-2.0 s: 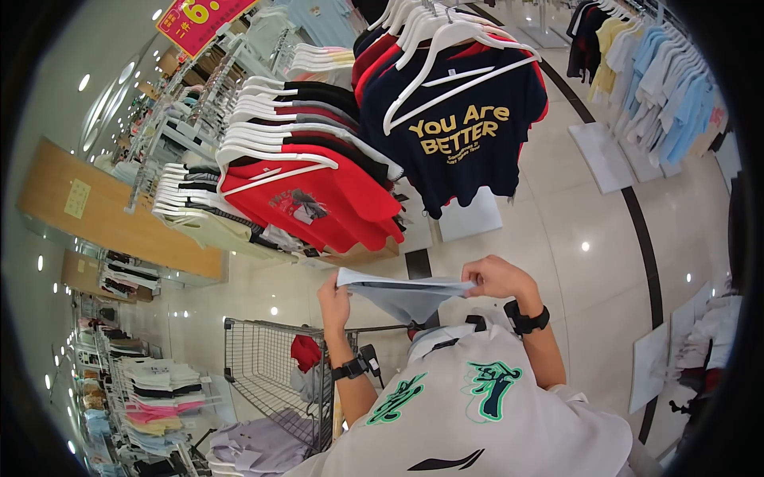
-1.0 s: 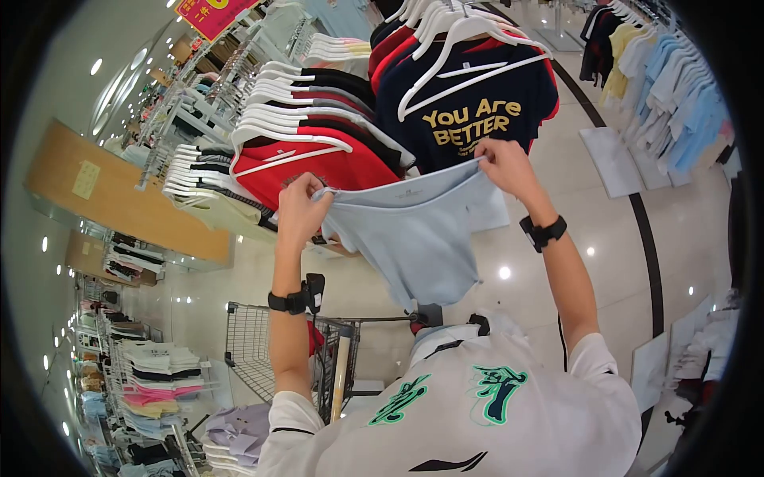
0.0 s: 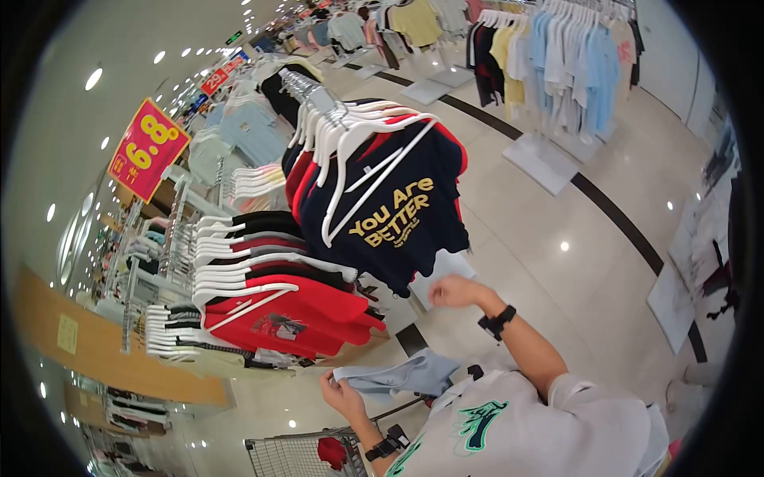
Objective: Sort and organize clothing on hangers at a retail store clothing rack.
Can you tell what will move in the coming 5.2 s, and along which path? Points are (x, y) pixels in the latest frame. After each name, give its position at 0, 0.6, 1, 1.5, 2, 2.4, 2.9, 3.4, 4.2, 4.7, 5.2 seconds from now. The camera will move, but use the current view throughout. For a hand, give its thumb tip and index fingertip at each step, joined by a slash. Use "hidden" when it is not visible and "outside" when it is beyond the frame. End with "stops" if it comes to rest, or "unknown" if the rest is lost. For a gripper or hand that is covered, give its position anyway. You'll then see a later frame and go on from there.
light blue T-shirt: (403, 377) (372, 384) (347, 403) (339, 445) (345, 425) (317, 405) (349, 430) (345, 439) (384, 410) (375, 409) (382, 412)
white clothes hanger: (362, 145) (362, 145) (358, 152) (388, 168) (369, 409) (364, 406) (352, 410) (350, 399) (340, 405) stops
left hand: (339, 374)/(335, 368) (341, 385)/(334, 382) (312, 405)/(307, 404) (319, 428)/(316, 424) (325, 407)/(322, 408) (341, 401)/(339, 395) (341, 417)/(335, 410) (338, 421)/(331, 415) (326, 430)/(317, 423) (330, 426)/(323, 418) (327, 429)/(319, 425)
right hand: (438, 309)/(437, 309) (398, 187)/(394, 170) (375, 136)/(375, 117) (411, 133)/(411, 130) (387, 399)/(391, 396) (368, 403)/(370, 402) (368, 412)/(369, 404) (449, 388)/(472, 379) (430, 358)/(430, 343) (429, 345)/(432, 340) (436, 349)/(437, 345)

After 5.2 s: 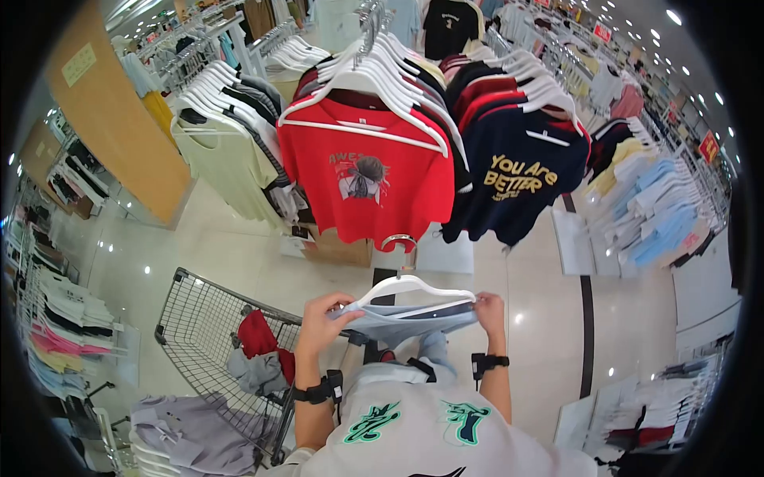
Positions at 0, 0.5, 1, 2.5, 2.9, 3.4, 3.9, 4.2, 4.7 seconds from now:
light blue T-shirt: (408, 324) (403, 323) (393, 314) (438, 304) (539, 220) (536, 195) (540, 200) (536, 198) (514, 188)
white clothes hanger: (406, 289) (405, 303) (406, 294) (481, 248) (580, 142) (558, 135) (572, 124) (569, 121) (557, 126)
left hand: (360, 311)/(352, 302) (369, 311)/(361, 302) (362, 311)/(353, 301) (368, 286)/(364, 277) (347, 306)/(342, 306) (345, 305)/(341, 305) stops
right hand: (475, 297)/(475, 295) (442, 300)/(439, 295) (454, 295)/(457, 276) (513, 265)/(519, 266) (608, 169)/(611, 186) (585, 148)/(595, 166) (601, 140)/(606, 160) (594, 127)/(596, 132) (571, 104)/(575, 108)

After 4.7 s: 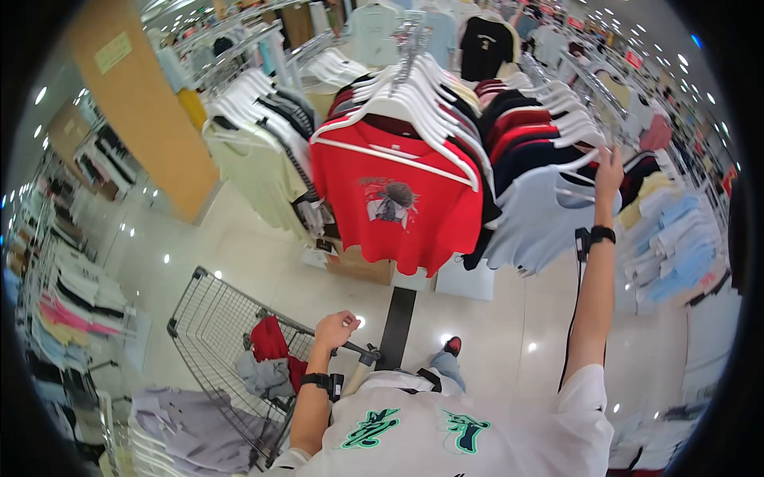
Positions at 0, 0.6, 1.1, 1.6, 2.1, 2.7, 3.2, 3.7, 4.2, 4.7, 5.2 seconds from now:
light blue T-shirt: (540, 224) (531, 233) (524, 226) (528, 215) (530, 231) (519, 244) (507, 245) (451, 236) (540, 240) (531, 231) (540, 222)
white clothes hanger: (587, 163) (590, 163) (585, 147) (580, 153) (593, 157) hidden hidden hidden hidden hidden (596, 168)
dark red "You Are Better" T-shirt: (270, 340) (270, 340) (270, 340) (270, 340) (270, 340) (260, 333) (254, 330) (251, 327) (203, 288) (188, 256) (215, 241)
left hand: (359, 319)/(354, 320) (359, 317)/(354, 319) (360, 310)/(355, 314) (364, 303)/(360, 309) (322, 293)/(328, 302) (269, 341)/(261, 340) (264, 337)/(253, 333) (259, 328)/(260, 328) (175, 293)/(176, 290) (122, 241)/(128, 252) (148, 235)/(154, 246)
right hand: (602, 142)/(606, 146) (605, 139)/(608, 137) (600, 135)/(602, 143) (594, 134)/(600, 142) (609, 141)/(617, 141) (587, 152)/(590, 137) (608, 158)/(617, 144) (553, 127)/(569, 110) (621, 157)/(630, 155) (617, 177)/(627, 175) (574, 189)/(587, 188)

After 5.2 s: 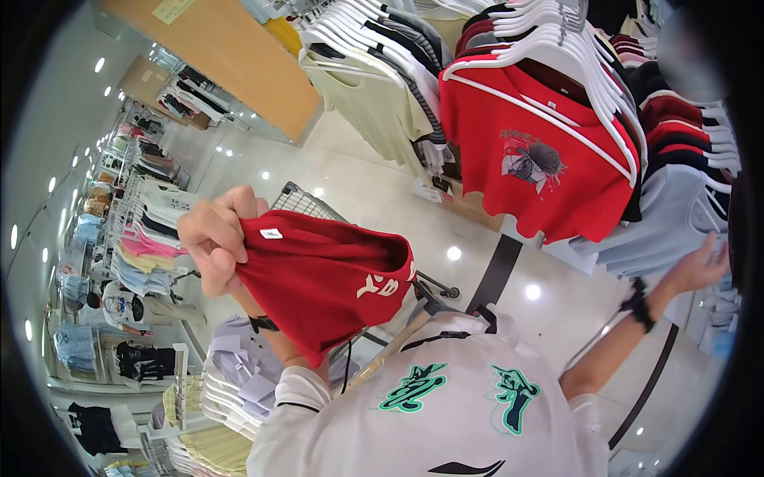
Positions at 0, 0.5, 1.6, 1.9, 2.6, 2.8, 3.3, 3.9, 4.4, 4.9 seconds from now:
dark red "You Are Better" T-shirt: (328, 280) (460, 294) (528, 262) (468, 256) (446, 263) (455, 265) (455, 278) (444, 252) (469, 262) (497, 276)
white clothes hanger: (555, 66) (555, 66) (555, 66) (555, 66) (555, 66) (539, 73) (541, 53) (490, 267) (482, 258) (521, 255)
left hand: (219, 256)/(233, 253) (479, 353)/(449, 326) (446, 197)/(448, 202) (420, 210)/(432, 212) (421, 244)/(423, 244) (422, 247)/(424, 245) (421, 245)/(424, 242) (421, 221)/(424, 214) (468, 237)/(474, 225) (484, 254)/(479, 242)
right hand: (716, 231)/(725, 235) (478, 266)/(472, 244) (548, 317)/(565, 322) (513, 311)/(523, 318) (626, 192)/(631, 192) (619, 182)/(625, 184) (618, 153)/(615, 162) (514, 291)/(516, 283) (490, 270)/(492, 263) (529, 270)/(534, 258)

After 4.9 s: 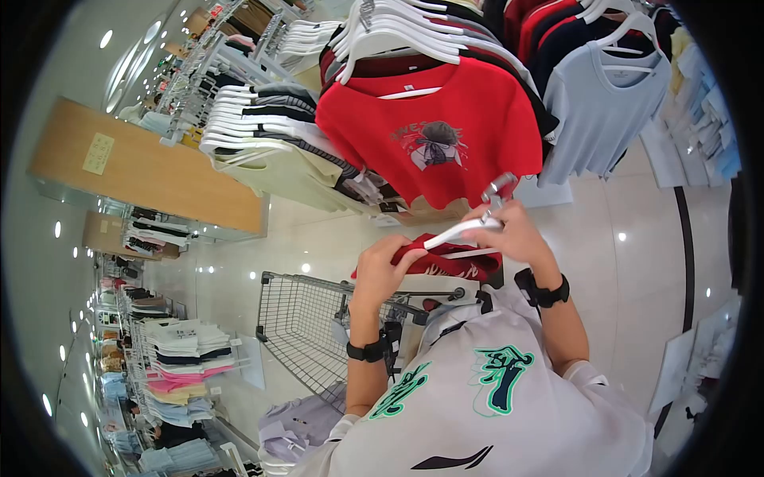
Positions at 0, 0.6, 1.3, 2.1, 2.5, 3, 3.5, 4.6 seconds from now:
dark red "You Are Better" T-shirt: (448, 261) (395, 281) (431, 286) (436, 279) (431, 275) (425, 270) (437, 275) (450, 148)
white clothes hanger: (468, 230) (424, 228) (463, 286) (488, 293) (428, 248) (421, 237) (411, 229) (396, 51)
left hand: (422, 250)/(413, 242) (371, 255)/(361, 257) (396, 284)/(385, 286) (428, 278)/(416, 278) (372, 272)/(364, 274) (360, 260)/(355, 264) (352, 255)/(350, 259) (407, 272)/(406, 273)
right hand: (463, 241)/(465, 227) (502, 211)/(492, 224) (460, 255)/(451, 240) (452, 271)/(448, 251) (511, 232)/(504, 221) (489, 246)/(478, 223) (481, 241)/(484, 233) (474, 60)/(489, 64)

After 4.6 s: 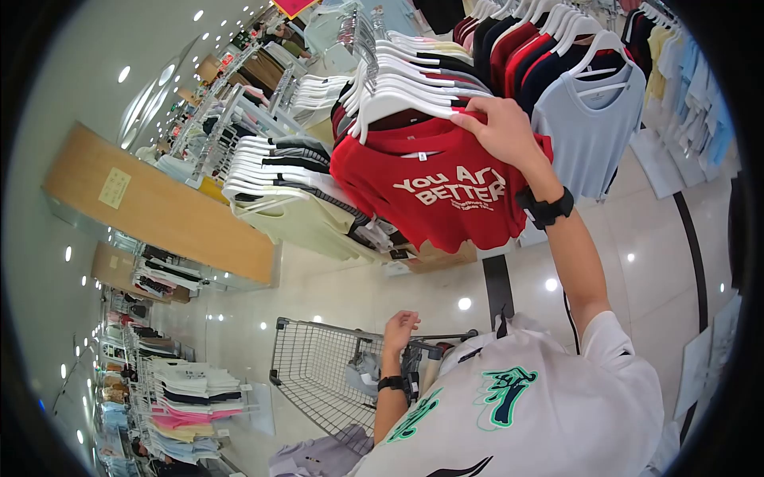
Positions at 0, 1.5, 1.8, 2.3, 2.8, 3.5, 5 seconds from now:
dark red "You Are Better" T-shirt: (444, 188) (360, 194) (366, 188) (391, 189) (393, 191) (360, 194) (383, 192)
white clothes hanger: (394, 107) (368, 106) (372, 92) (389, 86) (386, 82) (367, 106) (389, 99)
left hand: (415, 311)/(415, 312) (400, 311)/(398, 315) (385, 301)/(385, 306) (360, 291)/(362, 295) (356, 278)/(359, 280) (365, 265)/(367, 272) (342, 265)/(345, 272)
right hand: (457, 109)/(471, 111) (372, 114)/(379, 115) (384, 105)/(392, 110) (408, 100)/(419, 105) (403, 102)/(414, 92) (371, 113)/(385, 115) (394, 110)/(409, 107)

